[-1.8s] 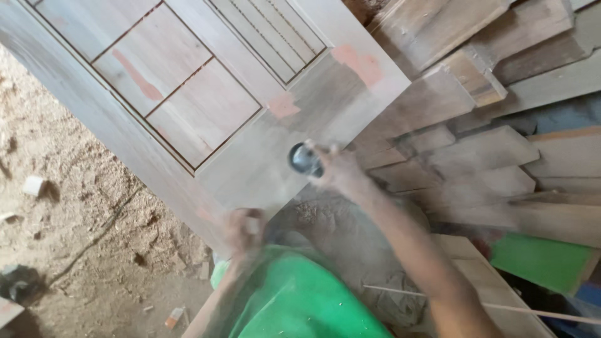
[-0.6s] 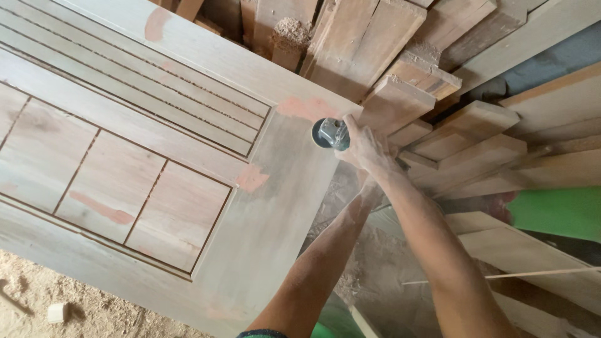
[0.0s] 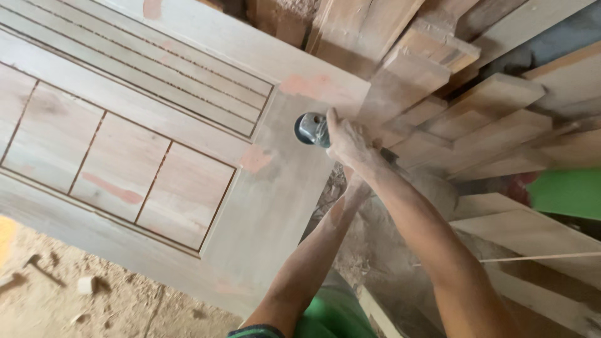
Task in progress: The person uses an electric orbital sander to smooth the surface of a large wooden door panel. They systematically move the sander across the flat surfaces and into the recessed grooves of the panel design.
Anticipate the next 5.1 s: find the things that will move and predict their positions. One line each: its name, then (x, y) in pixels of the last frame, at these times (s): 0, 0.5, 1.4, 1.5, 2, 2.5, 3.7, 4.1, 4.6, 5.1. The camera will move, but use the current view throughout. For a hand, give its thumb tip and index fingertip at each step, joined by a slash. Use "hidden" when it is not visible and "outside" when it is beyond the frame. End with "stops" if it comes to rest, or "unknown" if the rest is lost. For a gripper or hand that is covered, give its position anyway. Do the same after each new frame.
teal corded electric disc sander: (329, 134) (262, 225) (326, 106) (328, 102) (291, 159) (246, 209) (267, 127) (245, 202) (282, 140) (324, 106)
left hand: (364, 152)/(364, 149) (313, 216)/(314, 211) (364, 123)/(364, 122) (362, 121)/(363, 120) (330, 173)/(331, 171) (285, 198)/(280, 196) (308, 136)/(311, 134) (293, 193)/(294, 189) (322, 145)/(323, 142) (351, 127)/(351, 126)
right hand: (334, 146)/(333, 112) (267, 224)/(252, 208) (332, 115)/(330, 86) (334, 112)/(333, 81) (296, 170)/(286, 138) (259, 210)/(239, 193) (270, 137)/(258, 104) (258, 202)/(226, 178) (289, 150)/(275, 112) (325, 120)/(332, 83)

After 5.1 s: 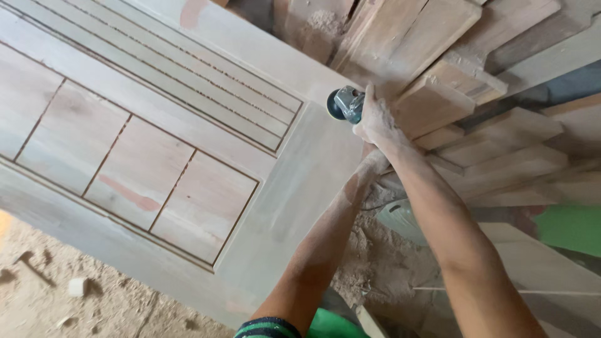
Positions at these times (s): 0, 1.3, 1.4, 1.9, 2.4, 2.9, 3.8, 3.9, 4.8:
teal corded electric disc sander: (357, 110) (139, 304) (144, 309) (175, 303) (22, 282) (44, 242) (73, 143) (74, 121) (183, 171)
left hand: (384, 135)/(384, 133) (182, 320)/(181, 303) (184, 325)/(185, 308) (193, 337)/(200, 311) (42, 335)/(64, 305) (40, 302)/(67, 263) (53, 164)/(99, 162) (63, 137)/(103, 145) (178, 192)/(191, 192)
right hand: (357, 127)/(369, 86) (286, 275)/(293, 256) (323, 291)/(332, 276) outside outside outside (53, 167)/(85, 160) (63, 151)/(88, 149) (175, 180)/(175, 179)

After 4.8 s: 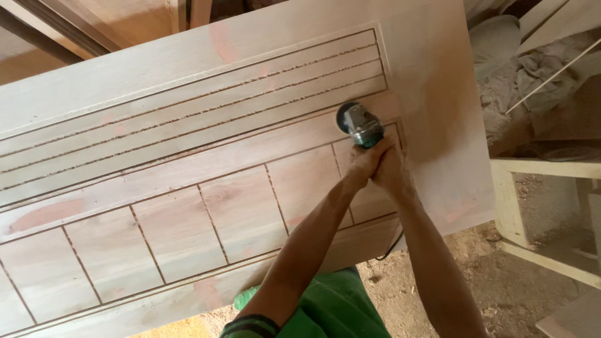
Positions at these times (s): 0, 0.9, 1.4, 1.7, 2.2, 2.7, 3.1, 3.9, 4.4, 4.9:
teal corded electric disc sander: (367, 134) (370, 126) (397, 131) (336, 137) (401, 124) (315, 147) (241, 166) (273, 156) (331, 143) (249, 163)
left hand: (387, 141)/(377, 146) (396, 128)/(385, 131) (420, 137)/(408, 139) (363, 140)/(360, 142) (425, 129)/(407, 131) (334, 149)/(332, 151) (257, 165)/(260, 164) (288, 156)/(291, 156) (349, 149)/(344, 148) (262, 165)/(268, 165)
right hand: (373, 140)/(365, 145) (388, 126)/(377, 128) (404, 146)/(408, 147) (361, 148)/(360, 149) (399, 141)/(405, 136) (322, 169)/(333, 158) (246, 180)/(256, 171) (288, 169)/(297, 165) (323, 164)/(335, 156) (261, 183)/(273, 176)

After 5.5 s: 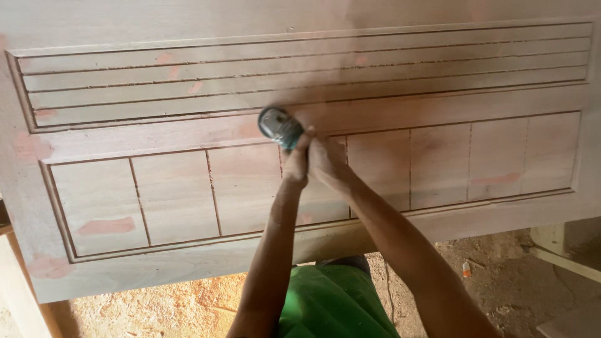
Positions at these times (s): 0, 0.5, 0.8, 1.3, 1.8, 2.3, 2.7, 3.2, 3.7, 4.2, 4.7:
teal corded electric disc sander: (288, 134) (330, 125) (371, 124) (444, 126) (353, 137) (283, 141) (206, 143) (261, 145) (340, 138) (413, 132) (307, 130)
left hand: (312, 132)/(309, 131) (353, 124)/(346, 124) (399, 125)/(388, 126) (465, 135)/(448, 138) (377, 142)/(368, 146) (304, 143)/(302, 147) (224, 141)/(227, 141) (280, 146)/(282, 146) (362, 142)/(357, 148) (430, 141)/(418, 144) (329, 134)/(324, 133)
right hand: (302, 149)/(313, 143) (337, 141)/(351, 136) (375, 142)/(389, 137) (428, 146)/(443, 143) unknown

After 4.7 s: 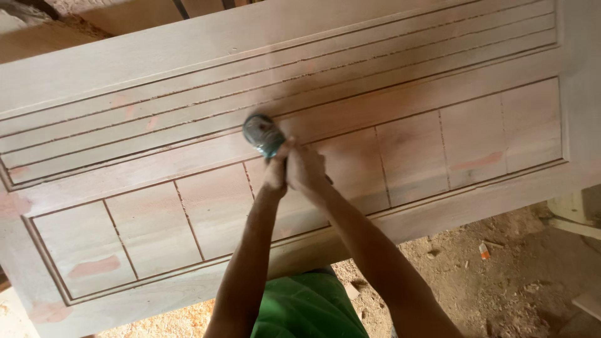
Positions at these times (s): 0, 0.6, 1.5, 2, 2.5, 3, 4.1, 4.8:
teal corded electric disc sander: (270, 144) (356, 122) (130, 172) (23, 195) (83, 185) (208, 161) (177, 174) (46, 214)
left hand: (291, 145)/(291, 143) (372, 130)/(364, 132) (138, 172)/(159, 170) (30, 193)/(47, 183) (91, 181)/(108, 172) (221, 165)/(234, 165) (189, 178)/(205, 177) (49, 215)/(82, 207)

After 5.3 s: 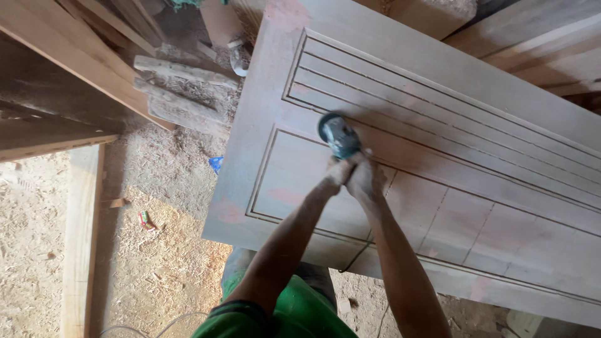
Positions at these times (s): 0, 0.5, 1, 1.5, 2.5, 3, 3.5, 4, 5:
teal corded electric disc sander: (345, 145) (357, 142) (296, 137) (340, 134) (327, 83) (307, 81) (310, 77) (310, 76) (333, 85)
left hand: (362, 156)/(359, 152) (366, 156)/(365, 153) (312, 145)/(307, 140) (352, 148)/(346, 143) (342, 85)/(337, 94) (321, 83)/(317, 93) (322, 80)/(319, 90) (322, 80)/(319, 90) (349, 88)/(340, 97)

